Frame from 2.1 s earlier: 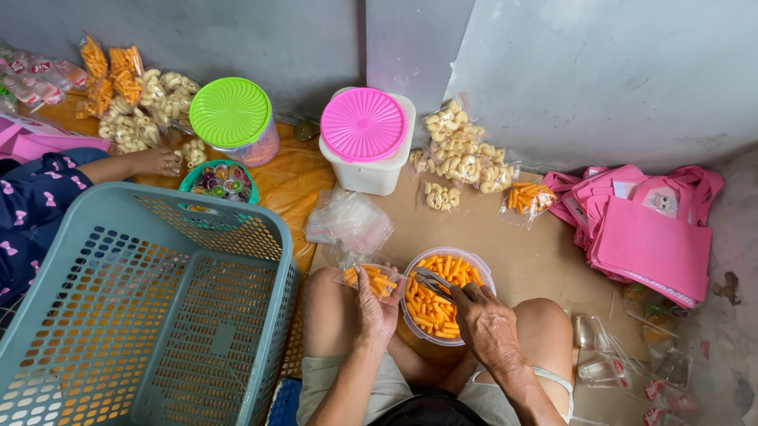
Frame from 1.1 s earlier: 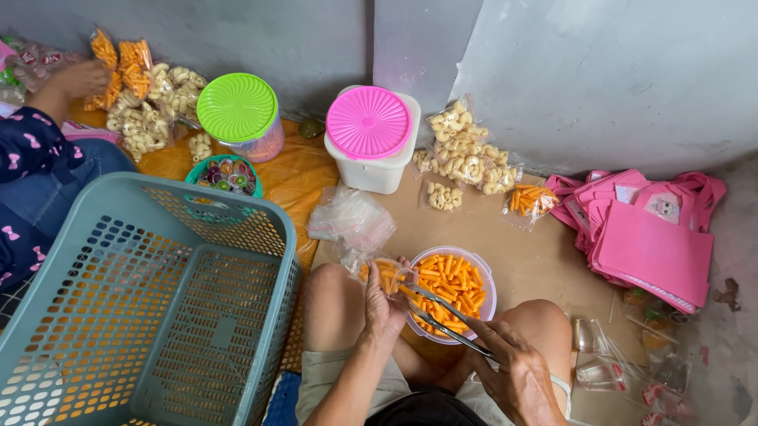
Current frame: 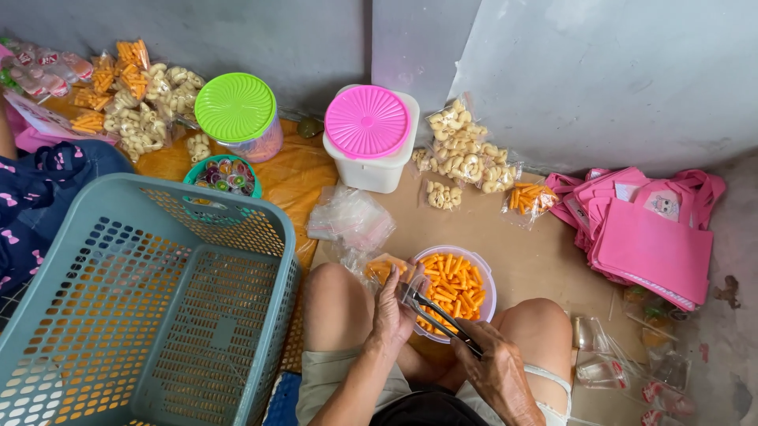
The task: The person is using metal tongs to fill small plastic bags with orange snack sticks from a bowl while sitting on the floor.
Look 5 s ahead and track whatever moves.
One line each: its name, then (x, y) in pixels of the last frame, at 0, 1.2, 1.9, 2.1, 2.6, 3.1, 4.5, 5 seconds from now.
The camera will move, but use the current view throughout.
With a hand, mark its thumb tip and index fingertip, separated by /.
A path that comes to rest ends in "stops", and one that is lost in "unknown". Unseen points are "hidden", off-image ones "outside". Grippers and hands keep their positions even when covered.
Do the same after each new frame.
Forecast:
metal tongs: (441, 319) (464, 306) (495, 292) stops
small clear plastic bag for orange sticks: (388, 273) (406, 281) (461, 341) (455, 342) stops
left hand: (395, 270)/(406, 265) (397, 279)/(429, 271) (432, 308)/(457, 297) (463, 322)/(466, 318) (457, 323)/(461, 318) (457, 319)/(461, 317) (464, 328)/(458, 309) (450, 325)/(437, 304)
right hand: (457, 345)/(458, 324) (447, 330)/(476, 304) (493, 319)/(493, 302) (479, 325)/(481, 308) (481, 325)/(486, 314) (485, 323)/(489, 316) (467, 332)/(477, 322) (475, 329)/(487, 322)

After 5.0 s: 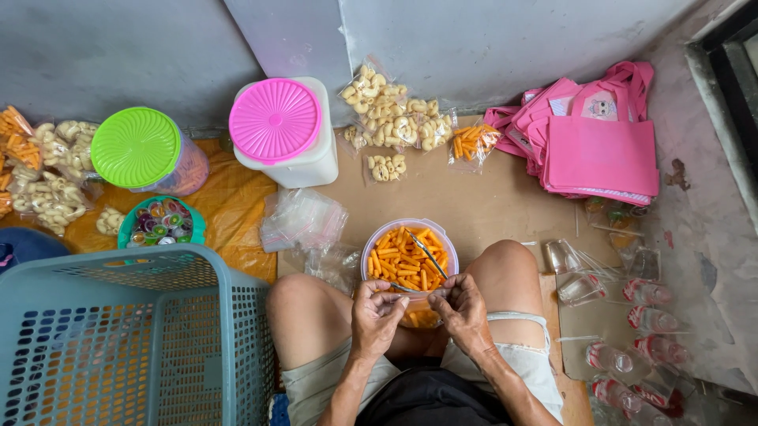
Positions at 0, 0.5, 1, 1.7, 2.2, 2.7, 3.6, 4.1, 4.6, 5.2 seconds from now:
metal tongs: (430, 262) (430, 262) (430, 262) (430, 262) (430, 262) (430, 262) (430, 262) (412, 279) (416, 275) (332, 237)
small clear plastic bag for orange sticks: (418, 311) (415, 310) (415, 309) (449, 158) (440, 150) stops
left hand: (405, 305)/(389, 287) (397, 301)/(386, 296) (401, 301)/(392, 295) (321, 282)/(312, 278) (343, 259)/(326, 251) (337, 267)/(331, 255) (330, 258)/(323, 249) (335, 257)/(336, 250) (339, 273)/(341, 266) (337, 270)/(326, 259)
right hand: (432, 299)/(443, 288) (440, 295)/(447, 291) (437, 303)/(435, 286) (498, 243)/(498, 235) (480, 310)/(500, 285) (478, 302)/(495, 276) (469, 300)/(486, 275) (440, 306)/(442, 280) (451, 308)/(451, 283) (373, 249)/(365, 236)

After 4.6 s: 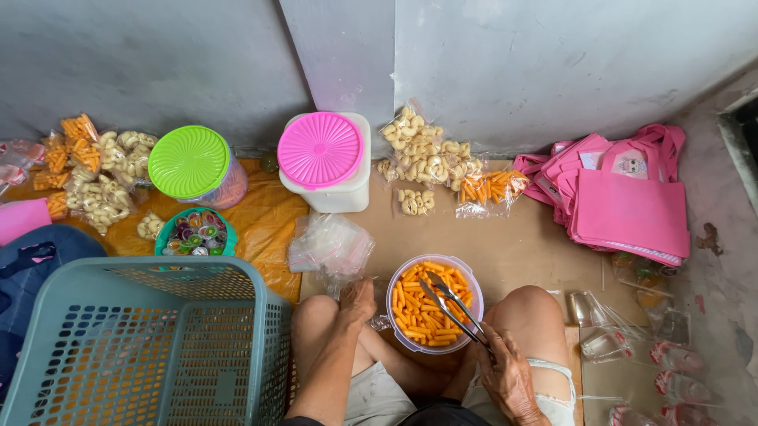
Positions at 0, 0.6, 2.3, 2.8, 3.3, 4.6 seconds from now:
metal tongs: (457, 311) (380, 265) hidden (433, 339) (424, 347) (474, 318)
small clear plastic bag for orange sticks: hidden hidden (370, 295) (414, 312) (395, 321) (369, 307)
left hand: (365, 301)/(366, 294) (362, 298)/(354, 286) (397, 332)/(398, 327) (438, 335)/(433, 325) (393, 330)/(401, 300) (376, 297)/(378, 296)
right hand: (480, 350)/(481, 324) (409, 281)/(402, 267) unknown

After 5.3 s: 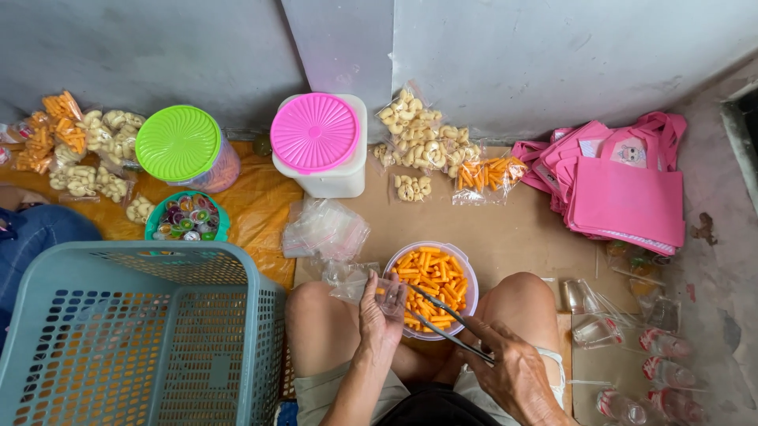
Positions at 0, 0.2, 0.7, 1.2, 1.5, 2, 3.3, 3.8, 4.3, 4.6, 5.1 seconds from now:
metal tongs: (448, 322) (464, 304) (466, 296) (439, 320) (455, 300) (465, 297) (448, 289) (424, 320) (446, 296) (442, 290) (446, 328)
small clear plastic bag for orange sticks: (373, 290) (363, 289) (366, 290) (376, 291) (363, 290) (367, 291) (362, 293) (379, 295) (358, 296) (359, 297) (366, 289)
left hand: (370, 273)/(377, 276) (362, 274)/(368, 275) (364, 274)/(372, 277) (376, 276)/(387, 276) (357, 274)/(369, 288) (362, 274)/(371, 285) (358, 277)/(369, 278) (382, 281)/(390, 275) (352, 288)/(356, 272) (355, 289)/(356, 276) (381, 288)/(365, 264)
right hand: (466, 357)/(466, 319) (475, 330)/(486, 302) (474, 322)/(484, 299) (457, 357)/(458, 319) (465, 327)/(472, 298) (475, 323)/(480, 303) (465, 313)/(463, 294) (449, 353)/(442, 312) (465, 317)/(465, 297) (463, 312)/(460, 293) (470, 363)/(465, 335)

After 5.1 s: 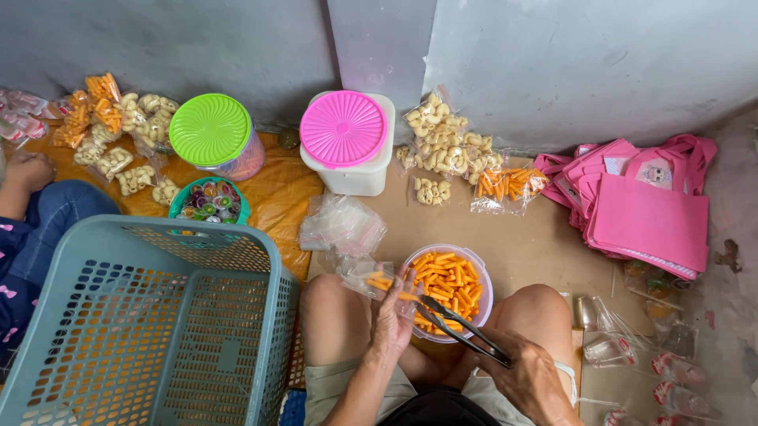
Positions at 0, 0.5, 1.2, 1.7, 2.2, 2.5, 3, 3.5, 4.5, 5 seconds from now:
metal tongs: (459, 329) (449, 330) (444, 335) (458, 337) (441, 301) (438, 294) (450, 324) (445, 326) (462, 274) (457, 274)
small clear plastic bag for orange sticks: (381, 285) (383, 290) (386, 296) (373, 293) (354, 291) (358, 290) (367, 288) (373, 289) (375, 295) (375, 295)
left hand: (397, 285)/(381, 262) (402, 299)/(385, 264) (376, 317)/(402, 265) (365, 303)/(378, 263) (364, 288)/(364, 275) (364, 286)/(368, 277) (364, 272)/(379, 271) (367, 275)/(373, 270) (378, 282)/(384, 280) (378, 280)/(390, 283)
right hand: (482, 365)/(478, 337) (474, 373)/(472, 332) (465, 372)/(462, 336) (481, 373)/(478, 335) (457, 325)/(462, 306) (450, 315)/(455, 301) (474, 356)/(471, 322) (468, 359)/(467, 325) (492, 283)/(488, 273) (488, 281)/(485, 273)

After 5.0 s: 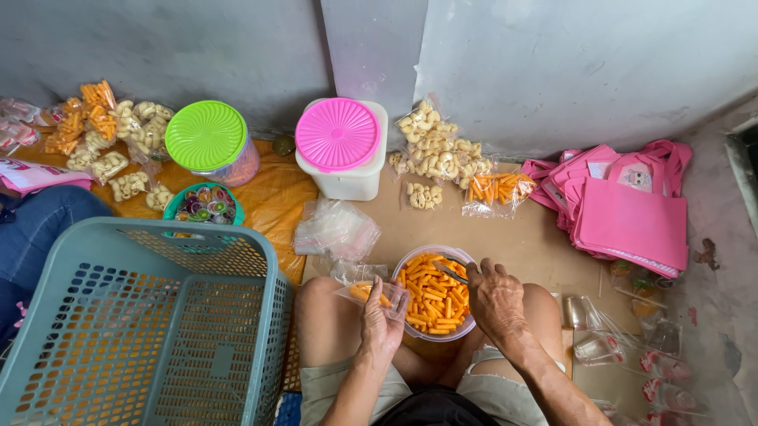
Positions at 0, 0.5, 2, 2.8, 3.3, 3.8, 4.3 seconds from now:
metal tongs: (452, 273) (455, 270) (467, 301) (437, 327) (481, 313) (453, 334) (454, 329)
small clear plastic bag for orange sticks: (372, 295) (370, 292) (372, 290) (372, 289) (367, 295) (413, 307) (399, 304)
left hand: (375, 279)/(387, 283) (375, 278)/(386, 280) (370, 273)/(381, 274) (380, 281)/(385, 282) (375, 288)/(379, 286) (435, 318)/(432, 309) (413, 304)/(417, 301)
right hand: (483, 280)/(480, 272) (484, 277)/(481, 271) (500, 327)/(486, 298) (450, 359)/(460, 327) (480, 341)/(482, 329) (462, 362)/(464, 348) (472, 364)/(476, 344)

